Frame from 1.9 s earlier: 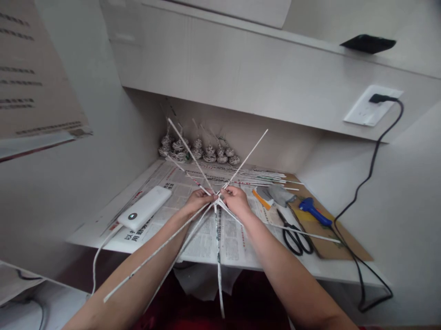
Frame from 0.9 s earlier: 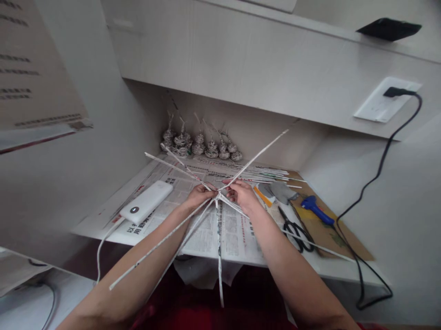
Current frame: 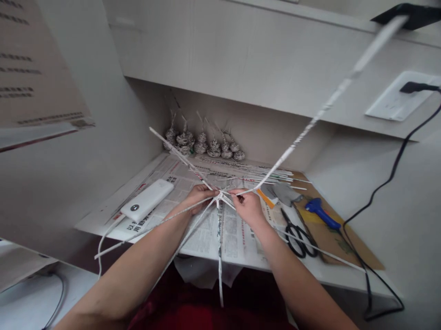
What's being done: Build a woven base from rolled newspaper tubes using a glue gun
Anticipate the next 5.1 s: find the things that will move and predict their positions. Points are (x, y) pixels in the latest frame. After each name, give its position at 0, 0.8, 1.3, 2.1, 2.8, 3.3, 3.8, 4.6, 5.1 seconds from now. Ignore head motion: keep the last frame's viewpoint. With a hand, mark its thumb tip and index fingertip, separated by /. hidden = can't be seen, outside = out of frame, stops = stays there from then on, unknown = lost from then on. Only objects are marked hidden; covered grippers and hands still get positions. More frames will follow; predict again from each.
right hand: (233, 195)/(228, 193) (232, 198)/(225, 193) (231, 201)/(223, 196) (230, 199)/(223, 193) (241, 192)/(234, 196) (255, 189)/(251, 192) (259, 192)/(256, 194) (257, 220)/(244, 224) (265, 208)/(259, 202)

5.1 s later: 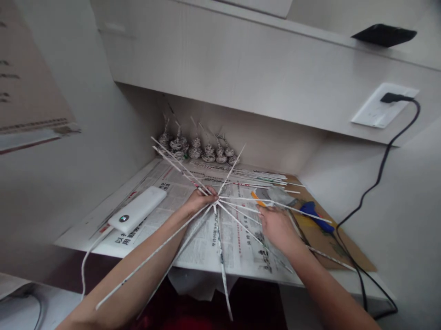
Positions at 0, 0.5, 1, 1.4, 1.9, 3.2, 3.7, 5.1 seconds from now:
right hand: (260, 214)/(254, 207) (225, 201)/(221, 199) (226, 200)/(221, 199) (224, 203)/(221, 199) (225, 203)/(222, 201) (222, 204)/(222, 204) (222, 200)/(221, 201) (230, 201)/(231, 201)

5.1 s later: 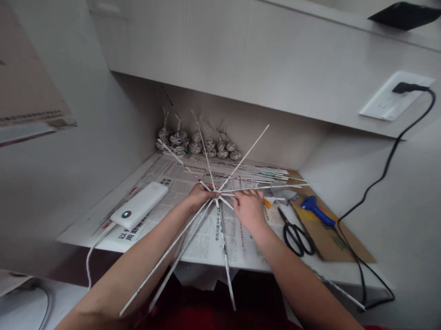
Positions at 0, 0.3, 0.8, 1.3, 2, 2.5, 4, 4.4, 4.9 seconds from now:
right hand: (233, 197)/(234, 196) (232, 196)/(234, 196) (228, 195)/(228, 195) (228, 199)/(224, 197) (228, 207)/(220, 195) (226, 210)/(218, 195) (217, 187)/(218, 189) stops

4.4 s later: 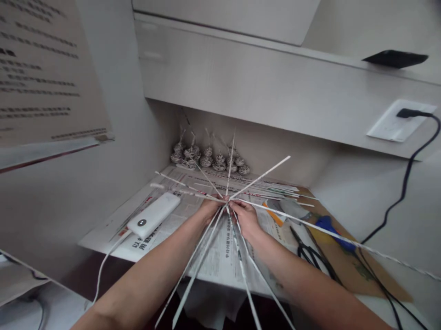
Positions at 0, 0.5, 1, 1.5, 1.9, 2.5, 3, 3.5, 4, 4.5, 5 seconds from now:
woven newspaper-tube base with radiating spokes: (227, 203) (226, 205) (234, 202) (237, 202) (238, 206) (235, 210) (233, 208) stops
left hand: (231, 198)/(227, 201) (228, 198)/(225, 202) (232, 206)/(234, 196) (236, 200)/(236, 195) (236, 195)/(235, 202) (238, 208)/(237, 204) (238, 203)/(234, 203) (235, 204)/(232, 205) (235, 201)/(232, 201) stops
right hand: (229, 202)/(230, 203) (229, 202)/(231, 203) (239, 201)/(238, 205) (242, 200)/(242, 204) (242, 203)/(242, 207) (240, 206)/(240, 208) (239, 204)/(240, 205) (237, 203)/(239, 210) (231, 210)/(233, 206) (236, 206)/(234, 206) (239, 203)/(240, 205)

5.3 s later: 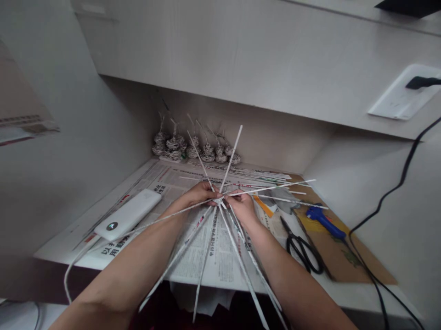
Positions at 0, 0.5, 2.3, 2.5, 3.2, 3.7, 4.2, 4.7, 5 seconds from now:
woven newspaper-tube base with radiating spokes: (219, 200) (216, 201) (218, 188) (218, 188) (217, 187) (223, 192) (227, 194) stops
left hand: (223, 197)/(220, 195) (221, 199)/(215, 195) (219, 183)/(214, 183) (218, 182)/(215, 183) (218, 184)/(216, 183) (225, 188)/(220, 189) (226, 189)/(224, 188) stops
right hand: (225, 195)/(228, 197) (228, 190)/(228, 194) (220, 189)/(220, 190) (230, 194)/(226, 192) (229, 188)/(229, 186) (225, 188)/(226, 191) (231, 187)/(229, 191) stops

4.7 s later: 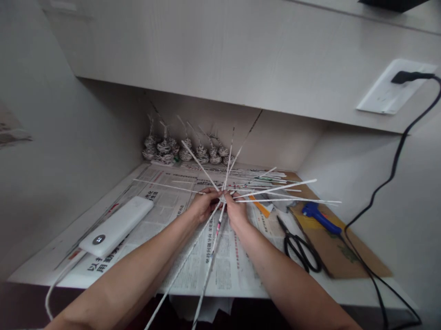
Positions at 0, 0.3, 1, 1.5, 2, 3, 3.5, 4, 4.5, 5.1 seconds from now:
woven newspaper-tube base with radiating spokes: (223, 197) (221, 199) (223, 199) (225, 199) (222, 199) (225, 197) (225, 200) (224, 202) (223, 204) (221, 207)
left hand: (222, 192)/(218, 192) (221, 191)/(219, 191) (223, 192)/(220, 191) (223, 197)/(223, 194) (219, 193)/(218, 189) (219, 200)/(221, 186) (220, 201)/(225, 190) (219, 203)/(224, 195) (222, 198)/(222, 196) (224, 201)/(220, 201)
right hand: (225, 190)/(224, 194) (223, 192)/(223, 196) (223, 192)/(224, 195) (225, 192)/(224, 192) (223, 192)/(225, 191) (227, 190)/(229, 191) (225, 192)/(224, 193) (225, 193)/(224, 195) (222, 195)/(223, 200) (232, 188)/(234, 192)

